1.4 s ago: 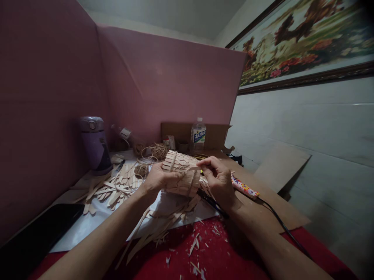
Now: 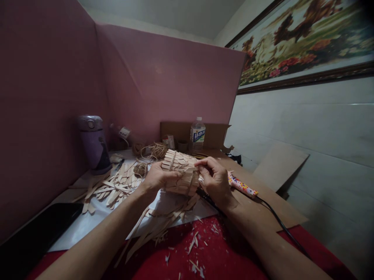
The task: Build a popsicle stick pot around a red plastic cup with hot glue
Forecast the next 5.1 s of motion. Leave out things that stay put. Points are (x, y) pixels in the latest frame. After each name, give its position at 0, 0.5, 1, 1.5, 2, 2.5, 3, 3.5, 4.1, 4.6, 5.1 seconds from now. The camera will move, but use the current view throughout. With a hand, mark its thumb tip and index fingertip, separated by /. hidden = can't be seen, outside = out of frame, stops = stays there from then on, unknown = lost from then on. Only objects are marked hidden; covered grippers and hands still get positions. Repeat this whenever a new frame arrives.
small wooden stick: hidden hidden hidden hidden (199, 163) (194, 168) (193, 169) (191, 169) (192, 168) (203, 158) (204, 174)
left hand: (184, 177)/(183, 166) (183, 176)/(183, 166) (183, 176)/(183, 166) (184, 176)/(182, 165) (184, 174)/(181, 165) (182, 171)/(181, 164) (177, 170)/(180, 164) (179, 171)/(181, 164) stops
right hand: (200, 165)/(194, 167) (200, 165)/(196, 167) (200, 165)/(194, 167) (199, 164)/(194, 167) (204, 163)/(199, 164) (201, 166)/(196, 167) (201, 168)/(196, 169) (198, 170)/(192, 170) (199, 167)/(195, 167) (210, 161)/(206, 161) (211, 171)/(206, 172)

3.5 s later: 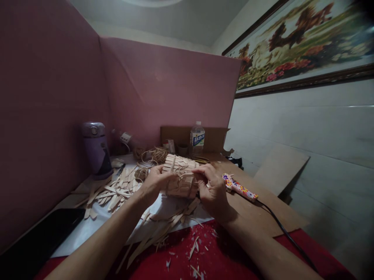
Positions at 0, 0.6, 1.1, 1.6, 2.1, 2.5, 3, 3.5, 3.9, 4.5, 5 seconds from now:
small wooden stick: (191, 173) (192, 172) (203, 162) (204, 177) (203, 183) hidden hidden hidden hidden hidden hidden
right hand: (198, 174)/(192, 174) (199, 171)/(194, 171) (209, 165)/(206, 165) (211, 174)/(207, 176) (207, 175)/(203, 177) (193, 182)/(186, 174) (186, 184)/(179, 179) (186, 185)/(178, 180) (187, 185)/(179, 180) (188, 185)/(179, 181) (184, 186)/(178, 182)

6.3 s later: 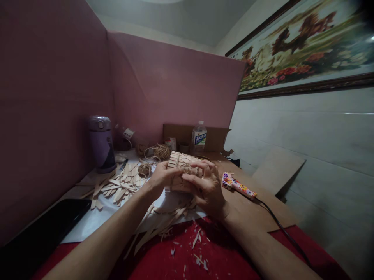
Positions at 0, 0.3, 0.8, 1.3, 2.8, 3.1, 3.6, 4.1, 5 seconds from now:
left hand: (186, 170)/(187, 166) (187, 170)/(189, 165) (183, 174)/(189, 164) (182, 180)/(188, 167) (189, 175)/(191, 165) (190, 175)/(193, 165) (189, 172)/(190, 161) stops
right hand: (189, 181)/(182, 178) (187, 181)/(182, 178) (190, 180)/(183, 176) (188, 179)/(178, 173) (189, 178)/(181, 173) (190, 175)/(184, 172) (192, 176)/(186, 171) (195, 177)/(187, 172) (192, 179)/(185, 174)

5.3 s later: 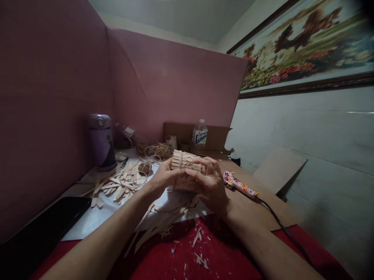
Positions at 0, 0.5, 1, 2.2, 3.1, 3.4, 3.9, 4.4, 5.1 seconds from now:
right hand: (193, 178)/(186, 172) (204, 171)/(194, 164) (200, 175)/(190, 171) (193, 180)/(185, 174) (197, 178)/(186, 173) (198, 178)/(187, 172) (198, 179)/(187, 174) (193, 180)/(185, 174) (199, 178)/(188, 176)

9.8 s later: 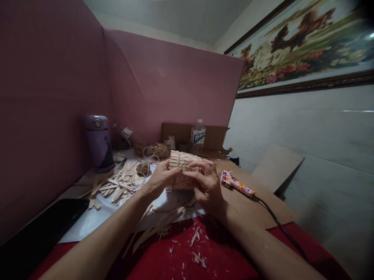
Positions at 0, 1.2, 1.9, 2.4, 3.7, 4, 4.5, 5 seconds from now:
floral hot glue gun: (235, 183) hidden (216, 169) (207, 169) stops

